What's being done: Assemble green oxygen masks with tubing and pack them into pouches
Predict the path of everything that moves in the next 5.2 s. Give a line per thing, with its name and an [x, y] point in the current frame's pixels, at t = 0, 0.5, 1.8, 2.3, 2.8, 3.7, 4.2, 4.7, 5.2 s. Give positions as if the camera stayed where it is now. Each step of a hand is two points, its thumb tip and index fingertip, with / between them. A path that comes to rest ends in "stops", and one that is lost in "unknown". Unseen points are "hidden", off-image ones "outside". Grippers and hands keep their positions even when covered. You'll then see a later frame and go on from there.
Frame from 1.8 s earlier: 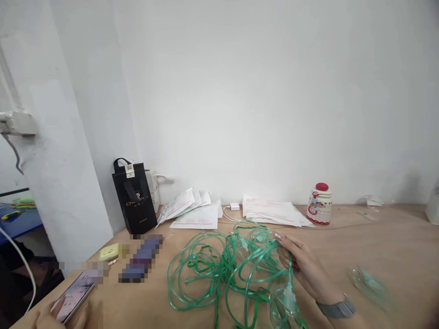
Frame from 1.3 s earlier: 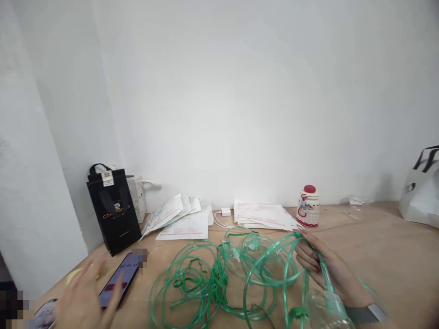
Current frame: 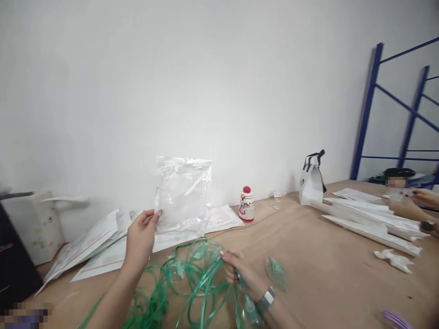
green oxygen mask with coiled tubing: [218, 288] [177, 268] [224, 236] [199, 239] [196, 275] [200, 294] [209, 276] [188, 285] [192, 307]
clear and white pouch: [183, 195] [139, 265] [121, 302] [123, 296] [124, 291] [133, 275] outside outside outside
left hand: [159, 212]/[159, 212] [139, 247]/[146, 233] [157, 264]/[153, 264] unknown
right hand: [223, 254]/[226, 261] [200, 203]/[198, 209] [276, 195]/[272, 202] [261, 207]/[254, 211] [241, 217]/[240, 224] [243, 217]/[237, 219] [234, 200]/[237, 210] [205, 214]/[212, 225] [195, 244]/[206, 250]

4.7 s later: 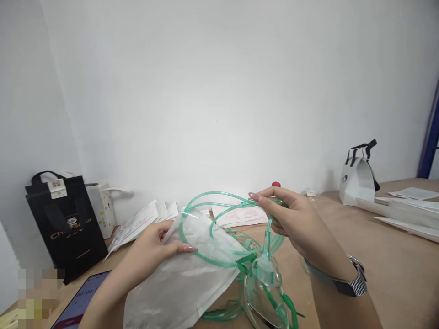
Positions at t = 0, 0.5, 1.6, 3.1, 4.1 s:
green oxygen mask with coiled tubing: [241, 251] [246, 269] [229, 262] [192, 216] [180, 199]
clear and white pouch: [184, 277] [192, 285] [184, 281] [176, 255] [172, 249]
left hand: [195, 243]/[188, 246] [202, 267]/[194, 266] [194, 243]/[191, 255] [172, 208]/[168, 204] [152, 201]/[147, 197]
right hand: [253, 193]/[257, 206] [245, 218]/[253, 226] [235, 211]/[240, 221] [213, 223]/[214, 196] [217, 229]/[223, 181]

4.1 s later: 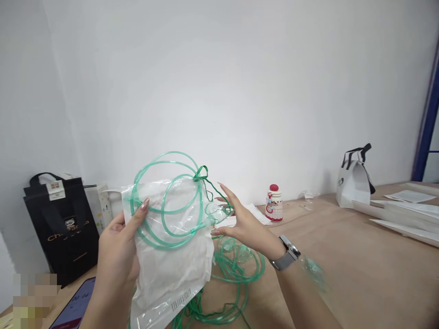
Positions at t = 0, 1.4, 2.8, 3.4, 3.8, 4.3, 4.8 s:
green oxygen mask with coiled tubing: [178, 201] [196, 221] [202, 238] [195, 238] [204, 235] [207, 244] [194, 267]
clear and white pouch: [170, 251] [178, 271] [186, 282] [179, 283] [188, 277] [191, 276] [185, 282]
left hand: [151, 204]/[146, 199] [183, 219]/[183, 216] [193, 226]/[192, 233] [177, 213]/[189, 216] [185, 214]/[190, 225] [179, 215]/[178, 236] [180, 218]/[173, 239]
right hand: [215, 232]/[221, 184] [216, 208]/[222, 203] [212, 222]/[209, 233] [205, 227]/[201, 234] [217, 228]/[217, 243] [230, 206]/[224, 210] [228, 254]/[229, 258]

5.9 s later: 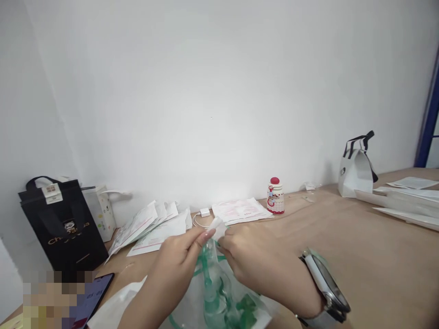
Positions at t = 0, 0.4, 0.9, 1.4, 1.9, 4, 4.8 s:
green oxygen mask with coiled tubing: [216, 297] [200, 293] [209, 295] [205, 301] [200, 297] [200, 303] [214, 280]
clear and white pouch: [216, 288] [202, 285] [215, 287] [214, 291] [204, 285] [215, 276] [214, 274]
left hand: [205, 231]/[202, 252] [185, 226]/[179, 248] [203, 238]/[208, 260] [205, 238]/[204, 261] [192, 221]/[188, 244] [212, 234]/[213, 254] [194, 232]/[196, 225]
right hand: [228, 245]/[233, 259] [220, 251]/[230, 272] [210, 251]/[218, 272] [204, 265]/[204, 277] [200, 242]/[194, 248] [174, 273]/[181, 282] [213, 230]/[206, 237]

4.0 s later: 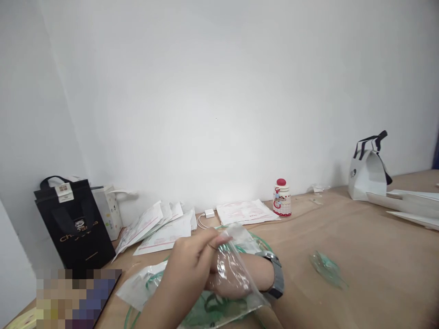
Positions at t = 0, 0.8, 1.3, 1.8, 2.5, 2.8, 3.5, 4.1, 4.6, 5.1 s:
green oxygen mask with coiled tubing: [209, 305] [223, 283] [213, 276] [202, 273] [203, 258] [199, 257] [145, 217] hidden hidden hidden
clear and white pouch: [223, 279] [222, 276] [213, 270] [201, 266] [203, 259] [199, 258] [142, 220] [128, 229] stops
left hand: [220, 236]/[222, 256] [202, 233]/[204, 227] [179, 225]/[180, 229] [180, 219]/[176, 204] [194, 220]/[188, 219] [188, 215]/[185, 218] [137, 209]/[133, 205] [180, 250]/[177, 233] [167, 271]/[167, 256] [184, 272]/[188, 265]
right hand: [182, 274]/[189, 283] [221, 231]/[215, 238] [233, 205]/[241, 212] [218, 210]/[236, 217] [219, 208]/[214, 221] [215, 208]/[215, 223] [274, 173]/[273, 171] [281, 175]/[279, 167] [222, 260]/[215, 247] [221, 252]/[213, 239]

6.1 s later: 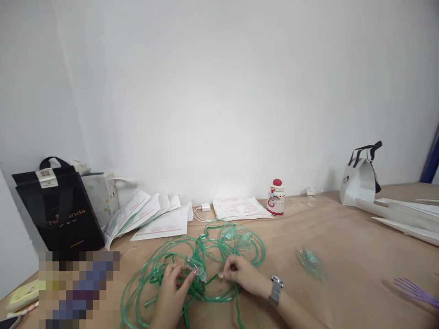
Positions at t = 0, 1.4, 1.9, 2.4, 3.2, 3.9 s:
clear green oxygen mask: [194, 272] [201, 274] [201, 274] [201, 274] [196, 260] [211, 294]
right hand: [220, 273]/[227, 274] [223, 259]/[224, 260] [222, 261]/[223, 268] [229, 250]/[227, 256] [214, 268]/[212, 279] [214, 282]/[213, 293]

